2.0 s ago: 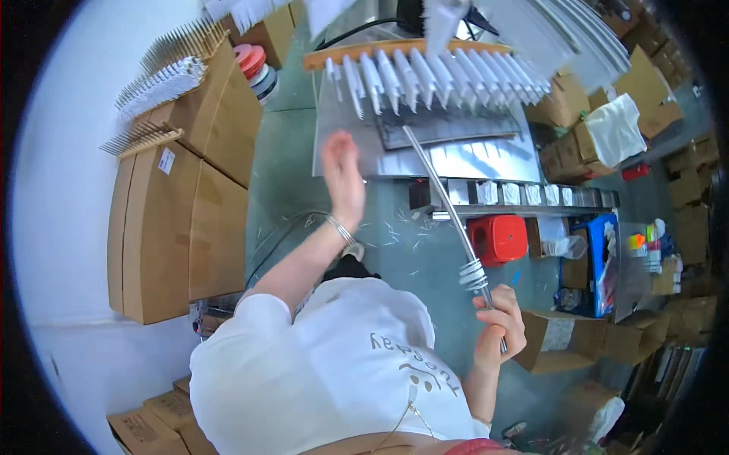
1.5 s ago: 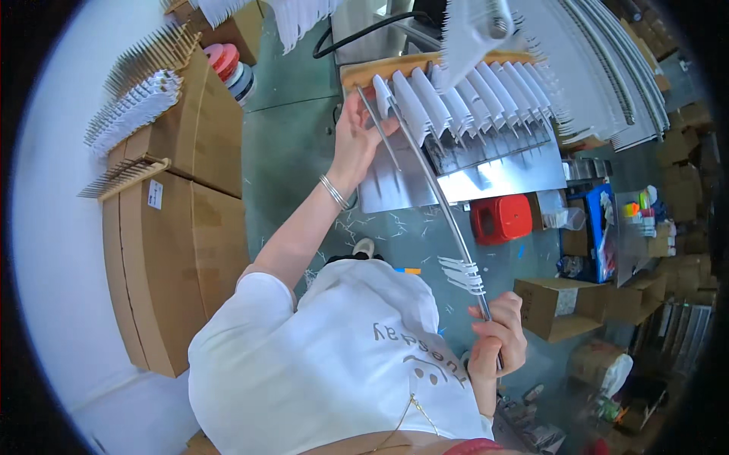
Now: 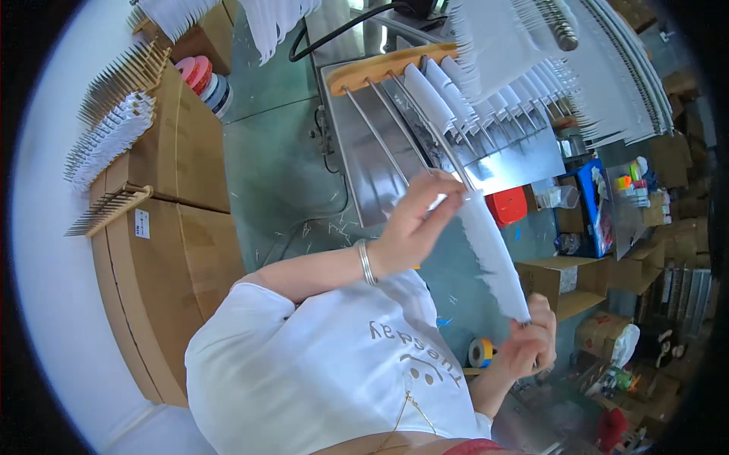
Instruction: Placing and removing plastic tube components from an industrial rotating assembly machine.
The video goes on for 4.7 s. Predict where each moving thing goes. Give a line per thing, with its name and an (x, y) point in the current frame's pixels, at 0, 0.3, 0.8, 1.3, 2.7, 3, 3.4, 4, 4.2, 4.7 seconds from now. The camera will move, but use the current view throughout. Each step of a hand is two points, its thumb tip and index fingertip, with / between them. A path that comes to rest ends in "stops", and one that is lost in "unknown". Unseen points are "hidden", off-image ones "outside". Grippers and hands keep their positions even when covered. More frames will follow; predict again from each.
long metal rod: (484, 222) (494, 209) (491, 178) (520, 238) (586, 270) (593, 239) (635, 219) (637, 212) (629, 218) (630, 213)
bunch of white plastic tubes: (492, 253) (503, 248) (475, 168) (480, 224) (581, 271) (590, 239) (635, 219) (639, 209) (632, 214) (634, 206)
left hand: (452, 199)/(457, 191) (465, 197)/(469, 184) (419, 115)/(410, 85) (427, 153)/(435, 137) (617, 237)/(612, 242) (606, 245)/(600, 244) (634, 243)/(631, 242) (622, 213)/(623, 209) (614, 216)/(615, 211) (610, 201)/(612, 197)
right hand: (534, 343)/(514, 331) (542, 334)/(524, 324) (537, 273)/(522, 267) (570, 318)/(543, 314) (616, 235)/(612, 235) (622, 202)/(619, 205) (639, 194)/(636, 198) (656, 208)/(652, 208) (650, 218)/(646, 218) (656, 225)/(652, 224)

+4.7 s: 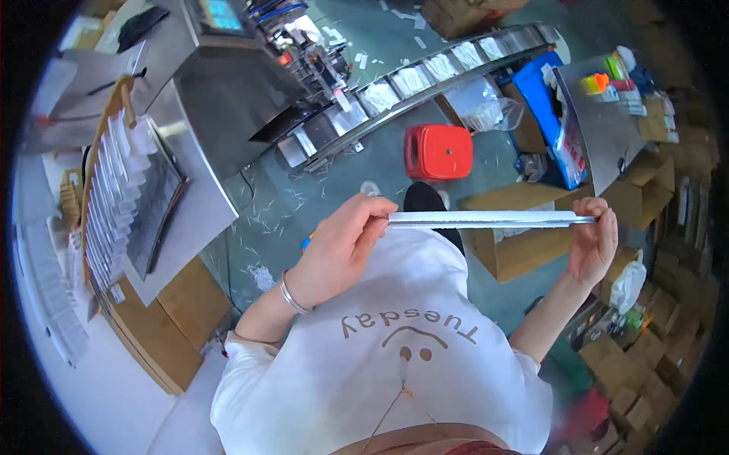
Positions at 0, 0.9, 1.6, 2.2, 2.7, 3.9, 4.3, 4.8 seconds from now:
long metal rod: (490, 220) hidden hidden hidden hidden hidden hidden outside
bunch of white plastic tubes: (484, 218) outside outside outside outside (111, 18) stops

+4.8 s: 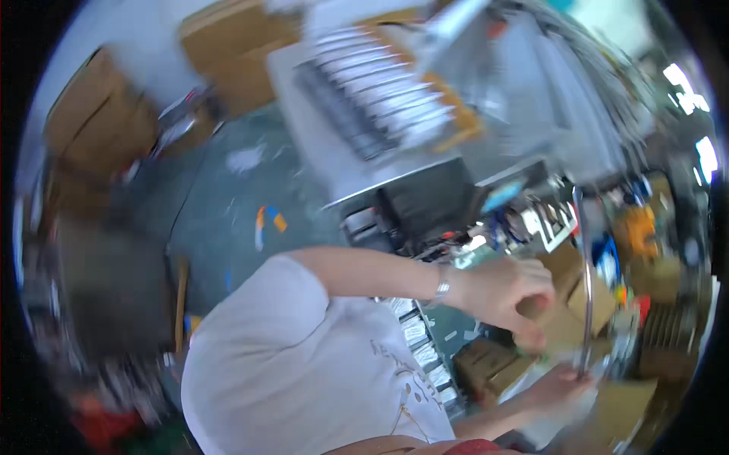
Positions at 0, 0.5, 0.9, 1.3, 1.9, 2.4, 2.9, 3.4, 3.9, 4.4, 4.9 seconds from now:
long metal rod: (588, 284) (350, 306) (199, 157) (258, 79) (267, 55) (259, 50) (263, 79) (228, 102) (241, 75) (244, 68) (246, 66)
bunch of white plastic tubes: hidden hidden hidden (319, 30) (319, 30) (319, 30) (319, 30) (319, 30) (319, 30) (319, 30) (239, 62)
left hand: (526, 349)/(545, 302) (406, 253)/(418, 226) (229, 103)/(234, 92) (256, 88)/(257, 62) (337, 40)/(355, 35) (315, 45)/(332, 42) (272, 63)/(289, 60) (271, 60)/(289, 62) (275, 58)/(291, 60) (350, 45)/(360, 46) (279, 65)/(285, 67)
right hand: (589, 381)/(588, 365) (441, 231)/(459, 194) (178, 220)/(176, 193) (205, 150)/(227, 141) (185, 80)/(212, 91) (200, 60)/(215, 76) (187, 103)/(209, 107) (134, 119)/(160, 118) (157, 89)/(179, 99) (154, 82)/(179, 91) (168, 75)/(189, 92)

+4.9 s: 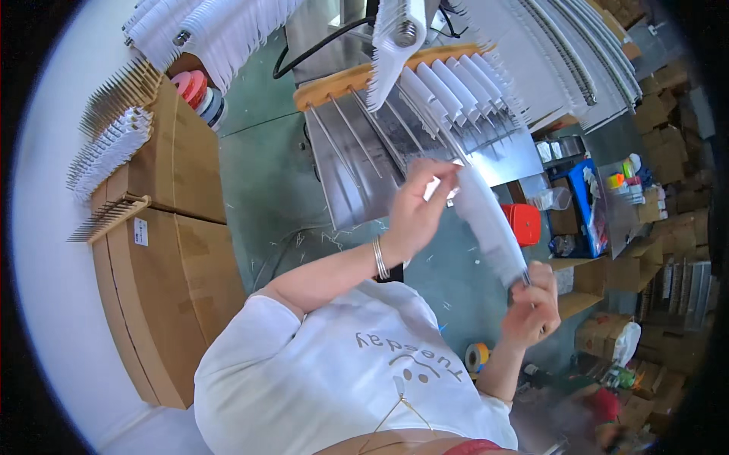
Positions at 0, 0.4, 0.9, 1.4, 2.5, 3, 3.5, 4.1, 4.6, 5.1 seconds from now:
long metal rod: (493, 210) (497, 186) (486, 179) (494, 295) (577, 283) (609, 215) (611, 111) (610, 65) (600, 26) (594, 8)
bunch of white plastic tubes: (487, 222) (490, 196) (464, 168) (496, 277) (585, 280) (618, 210) (617, 110) (614, 71) (602, 32) (594, 14)
left hand: (446, 178)/(452, 170) (414, 128)/(415, 113) (406, 109)/(413, 106) (513, 191)/(516, 208) (609, 232)/(606, 242) (602, 244)/(599, 243) (598, 117)/(598, 114) (592, 56)/(591, 44) (576, 13)/(575, 2) outside
right hand: (550, 315)/(515, 297) (545, 269)/(517, 263) (542, 255)/(516, 240) (455, 369)/(475, 360) (604, 236)/(599, 235) (621, 189)/(617, 191) (634, 110)/(628, 107) (632, 78)/(629, 75) (622, 53)/(619, 47) (612, 33)/(610, 27)

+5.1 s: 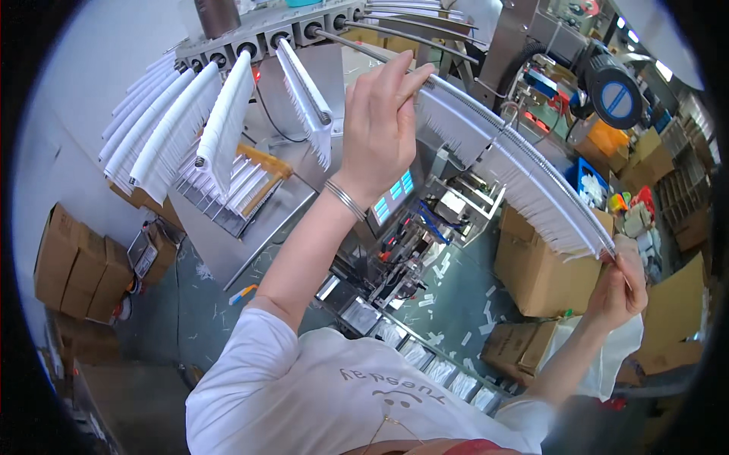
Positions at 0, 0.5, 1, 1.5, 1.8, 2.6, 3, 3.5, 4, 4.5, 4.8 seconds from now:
long metal rod: (535, 154) (516, 147) (526, 155) (522, 153) (506, 132) (422, 84) (521, 165) (538, 186) (520, 243) (445, 342) (370, 325)
bunch of white plastic tubes: (518, 168) (498, 161) (507, 178) (485, 156) (473, 142) (377, 78) (369, 77) stops
left hand: (405, 98)/(410, 57) (402, 90)/(399, 58) (466, 103)/(477, 105) (399, 95)/(396, 74) (361, 66)/(379, 50) (392, 173)/(395, 166) (441, 128)/(420, 125) (434, 116)/(419, 121) (476, 280)/(482, 255) (499, 335)/(520, 315) (408, 273)/(412, 263)
right hand: (613, 276)/(619, 258) (592, 267)/(602, 247) (583, 258)/(592, 238) (584, 255)/(591, 236) (575, 234)/(582, 216) (468, 140)/(463, 112) (588, 256)/(572, 220) (608, 308)/(595, 266) (595, 304)/(582, 293) (525, 323)/(534, 285) (392, 377)/(408, 339)

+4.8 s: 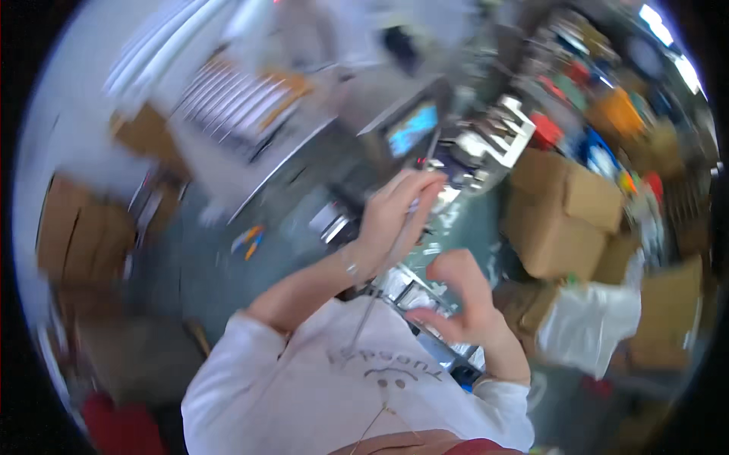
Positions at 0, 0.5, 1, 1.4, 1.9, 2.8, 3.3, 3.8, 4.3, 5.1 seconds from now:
long metal rod: (393, 250) (231, 233) (160, 224) (159, 196) (170, 184) (148, 150) (150, 149) (153, 145) (154, 167) (151, 166)
bunch of white plastic tubes: hidden hidden hidden hidden hidden (227, 95) (188, 171) (175, 155) (182, 186) (179, 189)
left hand: (436, 194)/(442, 182) (243, 201)/(225, 186) (170, 199)/(173, 194) (188, 164)/(193, 168) (196, 140)/(198, 141) (220, 78)/(233, 76) (190, 114)/(202, 117) (228, 79)/(237, 81) (186, 125)/(196, 128) (187, 131)/(196, 134)
right hand: (415, 311)/(439, 263) (252, 328)/(262, 307) (172, 289)/(178, 276) (170, 258)/(175, 246) (164, 228)/(169, 217) (109, 198)/(121, 201) (126, 182)/(130, 182) (130, 179)/(133, 180) (113, 213)/(125, 221) (108, 212)/(120, 220)

